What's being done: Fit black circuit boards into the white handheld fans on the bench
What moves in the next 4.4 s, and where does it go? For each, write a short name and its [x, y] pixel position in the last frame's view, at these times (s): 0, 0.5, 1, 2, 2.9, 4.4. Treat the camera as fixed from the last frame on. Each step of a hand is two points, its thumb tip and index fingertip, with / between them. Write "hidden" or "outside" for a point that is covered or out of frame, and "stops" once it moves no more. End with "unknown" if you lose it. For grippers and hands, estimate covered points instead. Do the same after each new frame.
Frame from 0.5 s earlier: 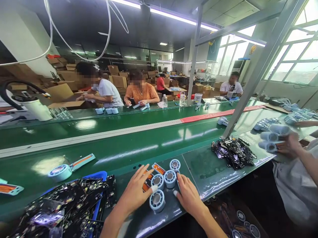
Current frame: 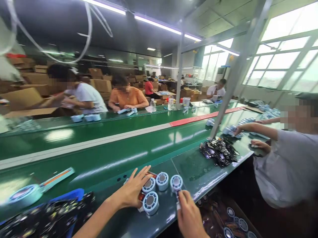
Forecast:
pale blue-white handheld fan: [149, 184] [141, 169] [140, 178] [143, 186] [145, 201] [144, 205]
pale blue-white handheld fan: [150, 202] [150, 180] [154, 183] stops
pale blue-white handheld fan: [162, 180] [160, 175] [164, 173] stops
pale blue-white handheld fan: [176, 185] [172, 172] [176, 169] stops
black circuit board: hidden hidden hidden [101, 198] [133, 218] [134, 221]
left hand: [136, 203]/[153, 177] [157, 184]/[141, 180] [141, 195]/[148, 193] [87, 202]/[95, 201] [140, 211]/[143, 212] [130, 226]/[137, 228]
right hand: [183, 208]/[176, 190] [174, 197]/[171, 179] [157, 197]/[155, 181] [148, 198]/[141, 197] [149, 209]/[142, 206] [140, 214]/[139, 221]

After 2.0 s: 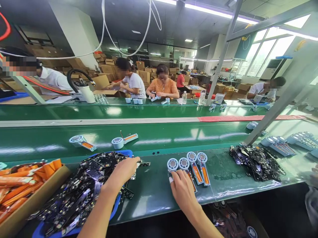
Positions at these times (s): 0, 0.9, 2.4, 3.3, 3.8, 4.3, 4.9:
pale blue-white handheld fan: [173, 168] [173, 180] [172, 183] stops
black circuit board: [143, 164] [164, 190] [163, 191] stops
left hand: [135, 163]/[139, 165] [170, 187]/[170, 189] [161, 194]/[165, 198] [159, 196]/[163, 194] [159, 198]/[162, 191] [162, 193]/[166, 191] [162, 192]/[162, 186]
right hand: [176, 179]/[170, 176] [176, 188]/[171, 183] [168, 189]/[167, 194] [181, 190]/[173, 186] [176, 183]/[172, 180] [170, 191]/[164, 185] [170, 187]/[166, 188]

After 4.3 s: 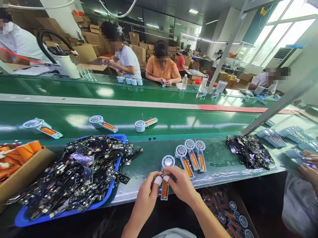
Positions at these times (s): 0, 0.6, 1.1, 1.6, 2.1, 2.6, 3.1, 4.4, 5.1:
pale blue-white handheld fan: [167, 170] [168, 169] [168, 170] [167, 171] [167, 171] [168, 171] [168, 169] [165, 173] [159, 167]
black circuit board: [158, 178] [159, 178] [158, 178] [157, 179] [156, 178] [157, 178] [159, 177] [176, 186] [168, 180]
left hand: [159, 178]/[162, 176] [159, 178]/[158, 171] [159, 180]/[163, 174] [156, 181]/[160, 172] [157, 182]/[160, 172] [154, 182]/[157, 170] [157, 183]/[160, 175] [170, 182]/[170, 180] [159, 174]/[159, 170]
right hand: [167, 177]/[160, 171] [167, 173]/[162, 174] [167, 173]/[162, 174] [173, 174]/[167, 172] [169, 183]/[163, 185] [167, 174]/[161, 173] [166, 173]/[160, 174] [168, 179]/[168, 179] [171, 183]/[170, 185]

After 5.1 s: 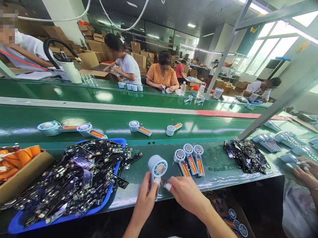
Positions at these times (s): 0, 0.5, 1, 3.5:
pale blue-white handheld fan: [158, 171] [163, 176] [161, 174] [158, 165]
black circuit board: [167, 184] [169, 188] [169, 190] [159, 179]
pale blue-white handheld fan: [172, 129] [172, 129] [172, 129] [210, 136]
pale blue-white handheld fan: [138, 128] [138, 128] [138, 128] [205, 137]
left hand: [158, 178]/[158, 174] [160, 184]/[163, 176] [160, 180]/[163, 177] [160, 168]/[156, 157]
right hand: [169, 187]/[168, 189] [166, 180]/[170, 197] [169, 195]/[168, 180] [191, 135]/[194, 132]

